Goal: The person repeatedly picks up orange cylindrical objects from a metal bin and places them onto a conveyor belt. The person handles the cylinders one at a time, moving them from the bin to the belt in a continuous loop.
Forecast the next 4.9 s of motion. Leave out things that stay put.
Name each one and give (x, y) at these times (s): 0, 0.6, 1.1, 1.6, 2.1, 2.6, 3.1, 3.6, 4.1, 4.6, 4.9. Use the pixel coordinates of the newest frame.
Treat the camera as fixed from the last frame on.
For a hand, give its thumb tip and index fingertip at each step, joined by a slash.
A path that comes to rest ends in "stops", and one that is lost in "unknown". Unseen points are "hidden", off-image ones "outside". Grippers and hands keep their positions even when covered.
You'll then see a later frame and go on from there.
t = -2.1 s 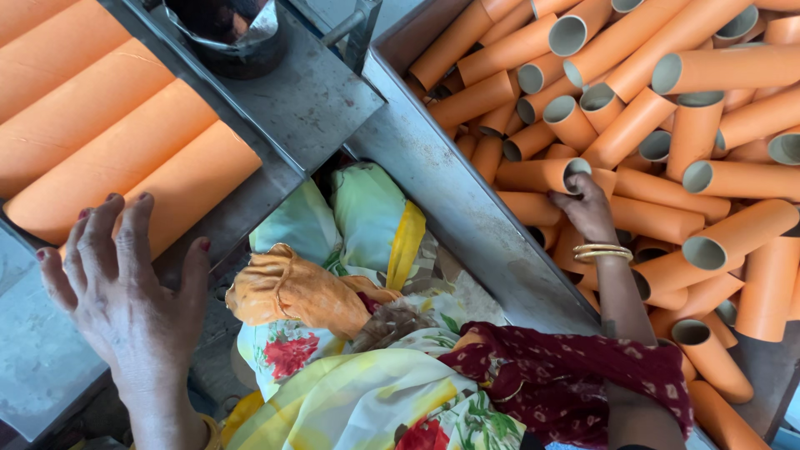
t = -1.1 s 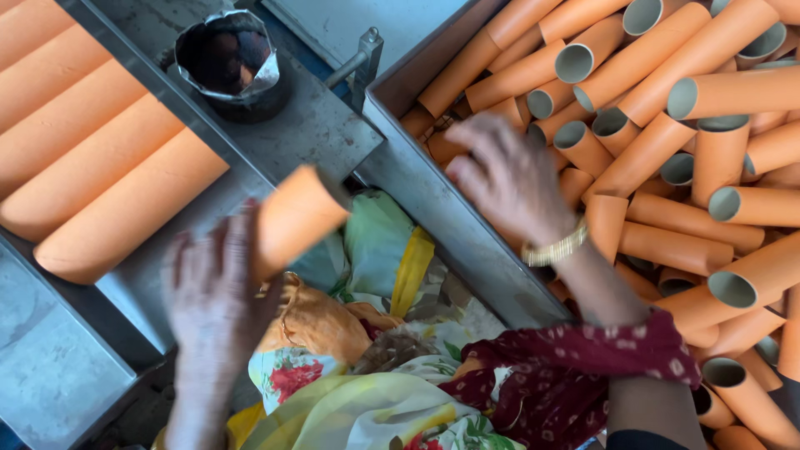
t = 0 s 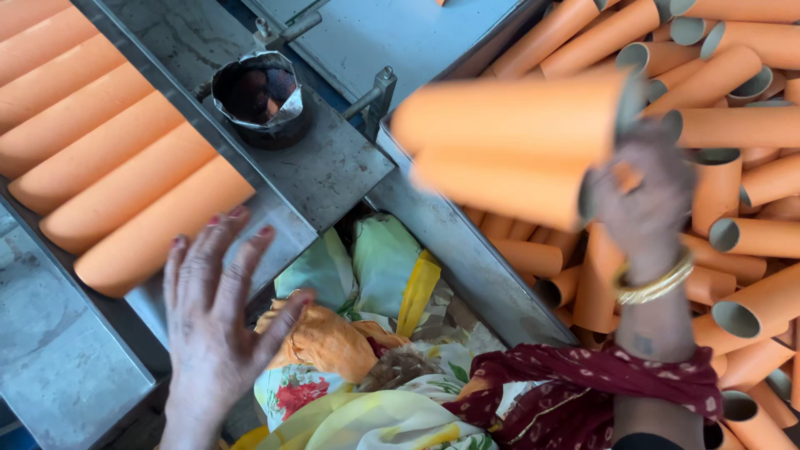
orange cardboard tube: (515, 115) (236, 262) (121, 163) stops
orange cardboard tube: (502, 185) (416, 244) (403, 319) (227, 270) (214, 245) (124, 164) stops
orange cardboard tube: (614, 164) (614, 164) (614, 164) (622, 155) (631, 136) (384, 327) (248, 261) (157, 195) stops
orange cardboard tube: (586, 180) (586, 180) (586, 180) (579, 174) (599, 171) (416, 408) (380, 306) (395, 323) (258, 260) (197, 259) (182, 185)
orange cardboard tube: hidden hidden hidden hidden hidden hidden (512, 199) (512, 199) (512, 199) (499, 197) (522, 160)
left hand: (309, 300)/(260, 232) (244, 294)/(200, 233) (381, 376)/(361, 282) (248, 296)/(208, 238) (228, 289)/(185, 241) (343, 394)/(338, 286) (268, 284)/(220, 220) (371, 368)/(356, 280) (285, 289)/(243, 220) (253, 266)/(216, 215) (323, 294)/(292, 234)
right hand: (602, 167)/(619, 163) (478, 218)/(457, 220) (414, 306)/(404, 300) (571, 160)/(599, 154) (625, 164)/(630, 146) (484, 371)/(461, 344) (422, 279)/(398, 273) (413, 301)/(400, 295) (515, 179)/(526, 151) (522, 189)/(517, 158) (574, 164)/(560, 147)

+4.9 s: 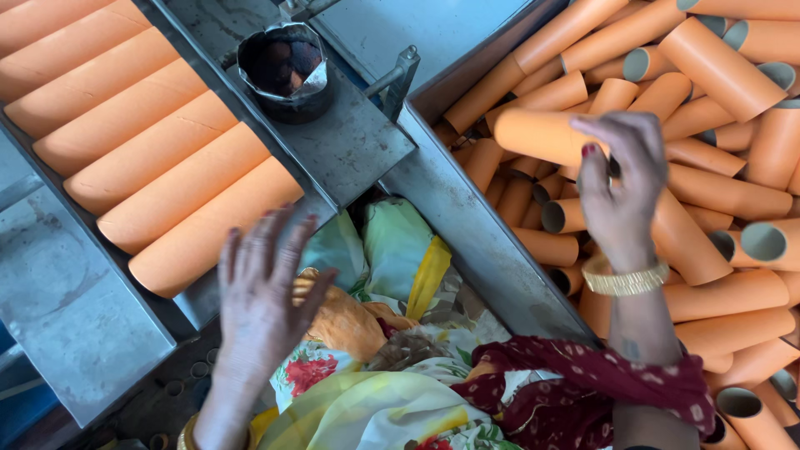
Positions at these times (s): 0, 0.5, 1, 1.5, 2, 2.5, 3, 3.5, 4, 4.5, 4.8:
orange cardboard tube: (554, 138) (339, 244) (221, 225) (226, 229) (107, 103) stops
orange cardboard tube: hidden hidden (487, 190) (499, 177) (413, 239) (242, 230) (248, 157) stops
orange cardboard tube: (515, 140) (515, 140) (515, 140) (496, 124) (554, 187) (454, 244) (378, 255) (260, 235) (276, 197) stops
orange cardboard tube: (659, 100) (659, 100) (659, 100) (659, 100) (659, 100) (659, 100) (659, 100) (642, 107) (626, 91) (363, 243) (297, 222)
orange cardboard tube: (619, 174) (619, 174) (619, 174) (619, 174) (619, 174) (619, 174) (619, 174) (602, 169) (609, 156) (398, 300) (387, 272)
left hand: (335, 274)/(307, 213) (336, 289)/(317, 216) (232, 258)/(177, 200) (227, 247)/(170, 201) (361, 315)/(315, 248) (263, 260)/(220, 197) (356, 299)/(339, 223) (266, 263)/(238, 193) (322, 267)/(292, 200) (339, 294)/(301, 218) (288, 255)/(246, 194)
right hand: (593, 152)/(580, 134) (464, 168)/(461, 151) (495, 153)/(508, 127) (509, 140)/(518, 123) (503, 260)/(507, 264) (406, 288)/(400, 282) (474, 213)/(476, 188) (605, 164)/(610, 153) (695, 162)/(668, 140) (430, 265)/(418, 262) (426, 246)/(409, 240)

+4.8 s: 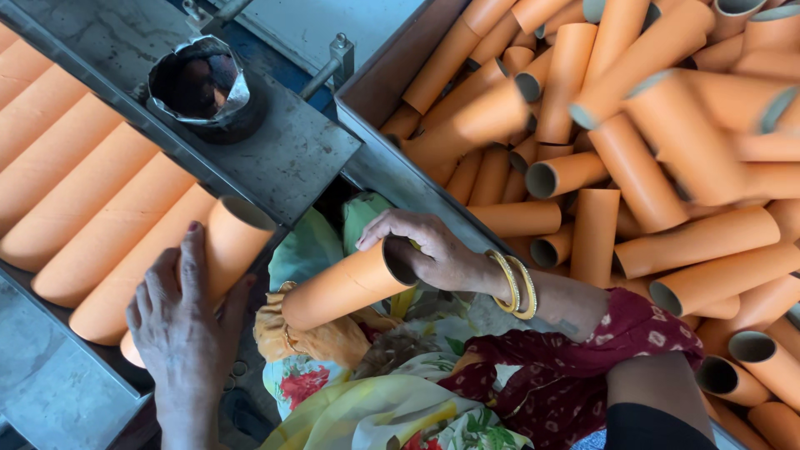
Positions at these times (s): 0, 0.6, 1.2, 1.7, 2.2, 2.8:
orange cardboard tube: (210, 265) (123, 269) stops
orange cardboard tube: (350, 284) (363, 309) (224, 282) (202, 266) (171, 260) (171, 260)
orange cardboard tube: hidden (705, 77) (696, 74) (637, 78) (308, 338) (133, 327)
orange cardboard tube: hidden (645, 106) (641, 103) (606, 145) (365, 398) (346, 311)
left hand: (251, 280)/(190, 229) (367, 359)/(336, 272) (262, 294)/(210, 249) (242, 282)/(196, 236) (333, 367)/(340, 297) (239, 299)/(197, 246)
right hand: (392, 247)/(370, 245) (390, 267)/(369, 274) (663, 121)/(676, 90) (708, 159)/(713, 119) (423, 339)/(391, 311) (423, 286)/(409, 253)

